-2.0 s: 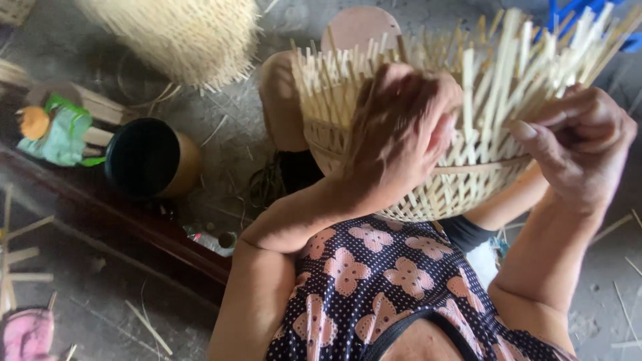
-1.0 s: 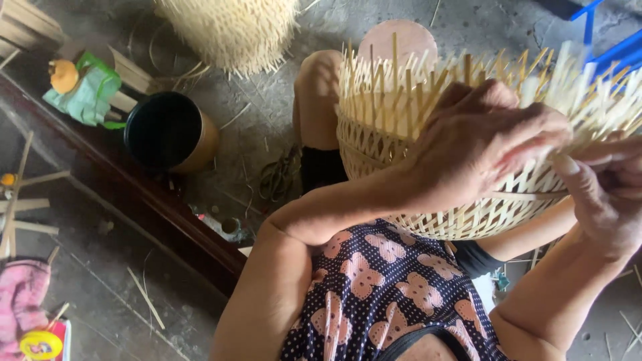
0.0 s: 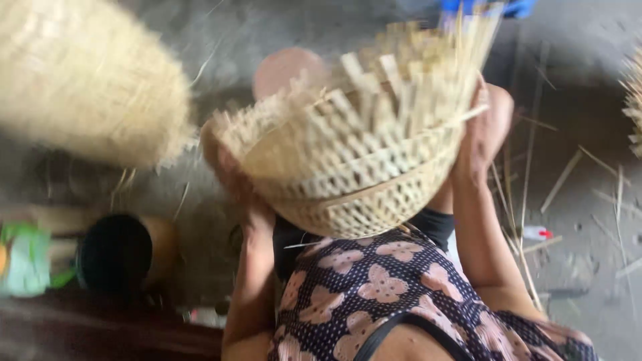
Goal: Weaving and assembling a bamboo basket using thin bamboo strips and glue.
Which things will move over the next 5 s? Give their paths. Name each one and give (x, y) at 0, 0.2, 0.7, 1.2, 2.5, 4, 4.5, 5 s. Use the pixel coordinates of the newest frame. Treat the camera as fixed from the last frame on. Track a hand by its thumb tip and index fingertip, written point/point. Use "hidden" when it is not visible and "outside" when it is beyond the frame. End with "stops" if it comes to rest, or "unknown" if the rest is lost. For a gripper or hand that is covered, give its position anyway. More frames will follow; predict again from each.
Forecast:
unfinished woven bamboo basket: (356, 150) (340, 160) (345, 149) (360, 147) (357, 154) (359, 154) stops
left hand: (256, 151)/(239, 121) (263, 146)/(244, 120) (242, 177)/(230, 162) (378, 165)/(374, 147) (372, 164)/(367, 155) (362, 155)/(352, 148) (375, 135)/(355, 135) (329, 160)/(318, 149)
right hand: (493, 98)/(499, 74) (453, 102)/(450, 70) (470, 103)/(473, 78) (430, 122)/(439, 112) (377, 144)/(377, 118) (405, 117)/(422, 112) (403, 122)/(423, 115) (406, 124)/(432, 120)

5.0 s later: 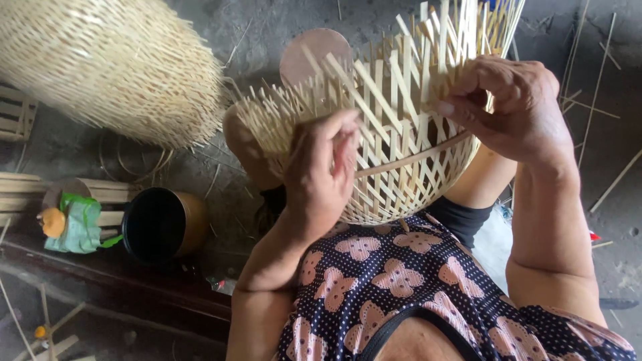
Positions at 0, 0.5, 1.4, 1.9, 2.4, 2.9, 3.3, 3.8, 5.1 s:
unfinished woven bamboo basket: (381, 130) (373, 132) (372, 130) (372, 130) (374, 131) (382, 125) (370, 133) (375, 132) (366, 141)
left hand: (344, 134)/(333, 122) (341, 115)/(325, 101) (363, 113)/(323, 69) (380, 106)/(360, 80) (402, 111)/(389, 100) (296, 130)/(252, 101) (262, 169)/(236, 129) (260, 145)/(228, 133) (379, 220)/(355, 178)
right hand: (434, 101)/(464, 97) (437, 105)/(465, 102) (431, 106)/(457, 109) (424, 102)/(459, 100) (425, 104)/(454, 106) (521, 90)/(535, 66) (498, 85)/(497, 51) (515, 89)/(540, 56) (408, 118)/(404, 104)

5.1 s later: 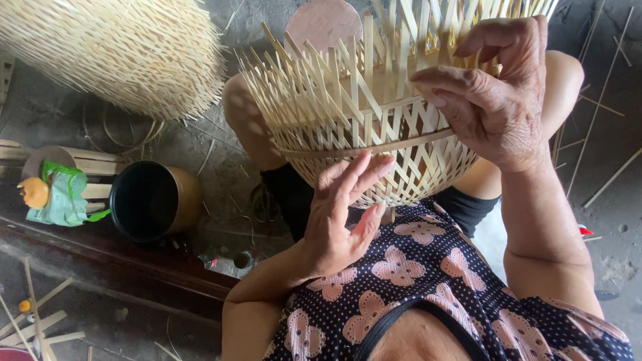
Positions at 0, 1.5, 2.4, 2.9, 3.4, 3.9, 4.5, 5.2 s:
unfinished woven bamboo basket: (376, 115) (420, 109) (403, 98) (387, 95) (399, 97) (391, 98) (390, 97) (397, 102)
left hand: (383, 201)/(362, 154) (380, 119)/(371, 109) (388, 110)/(379, 103) (398, 120)/(383, 109) (402, 122)/(390, 110) (406, 121)/(387, 112) (391, 110)/(383, 103) (385, 92)/(378, 86)
right hand: (423, 93)/(420, 77) (395, 101)/(394, 54) (409, 109)/(403, 73) (404, 111)/(396, 80) (397, 107)/(407, 72) (405, 108)/(415, 86) (408, 110)/(408, 106) (431, 78)/(441, 70)

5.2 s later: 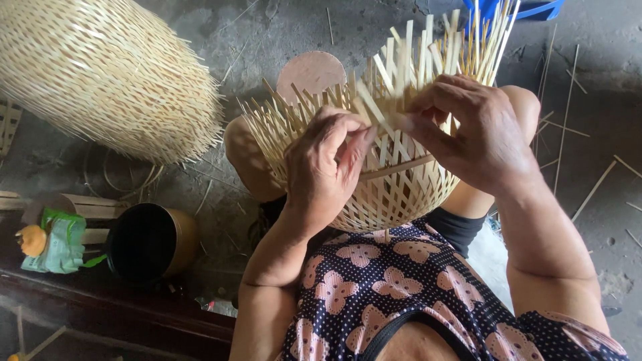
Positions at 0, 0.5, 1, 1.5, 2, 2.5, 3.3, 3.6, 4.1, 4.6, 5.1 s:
unfinished woven bamboo basket: (376, 140) (369, 138) (370, 139) (372, 136) (377, 129) (375, 137) (379, 135) (376, 136) (368, 135) (372, 135) (392, 125)
left hand: (366, 132)/(360, 129) (372, 125)/(359, 130) (372, 118)/(361, 128) (357, 131)/(333, 99) (399, 219)/(369, 164) (388, 157)/(360, 122) (380, 153)/(380, 125) (382, 152)/(381, 132) (377, 147)/(377, 126) (384, 150)/(389, 121) (381, 146)/(376, 113)
right hand: (402, 120)/(410, 113) (399, 131)/(411, 123) (397, 130)/(413, 120) (397, 131)/(410, 120) (412, 125)/(416, 117) (403, 125)/(417, 116) (404, 130)/(405, 111) (412, 134)/(418, 121) (451, 138)/(458, 106) (424, 178)/(441, 121) (499, 114)/(510, 82)

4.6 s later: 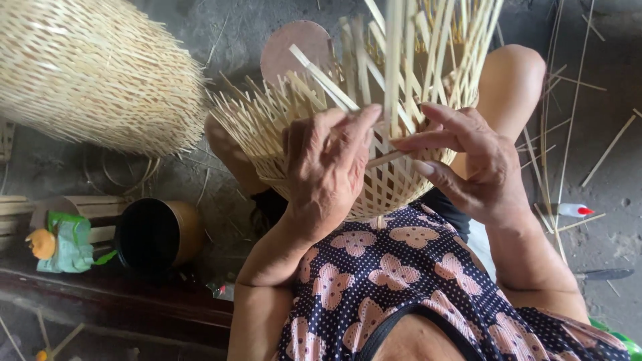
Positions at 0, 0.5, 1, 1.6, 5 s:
unfinished woven bamboo basket: (356, 120) (378, 107) (360, 122) (361, 126) hidden
left hand: (372, 134)/(372, 104) (368, 132)/(358, 96) (321, 179)/(241, 125) (321, 192)/(252, 128) unknown
right hand: (417, 163)/(432, 99) (503, 80)/(518, 39) (459, 130)/(459, 35) (467, 121)/(465, 62) (541, 149)/(547, 143)

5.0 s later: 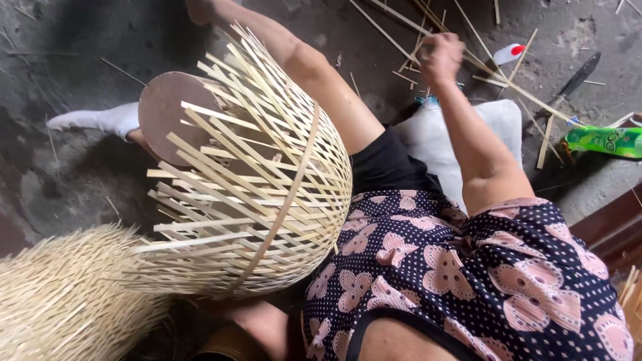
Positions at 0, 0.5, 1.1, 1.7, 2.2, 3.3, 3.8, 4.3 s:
unfinished woven bamboo basket: hidden (256, 182) (272, 177) (259, 178) (267, 176) (279, 205) (252, 212) (253, 224)
long thin bamboo strip: (385, 33) (385, 33) (369, 17) (384, 22) (413, 37) (317, 169) (334, 172) (320, 174)
right hand: (426, 51)/(426, 43) (421, 47)/(424, 45) (404, 48)/(410, 47) (407, 45)/(409, 41) (434, 1)/(433, 10) (340, 74)/(339, 69) (333, 190)/(326, 154) (334, 140)/(338, 142)

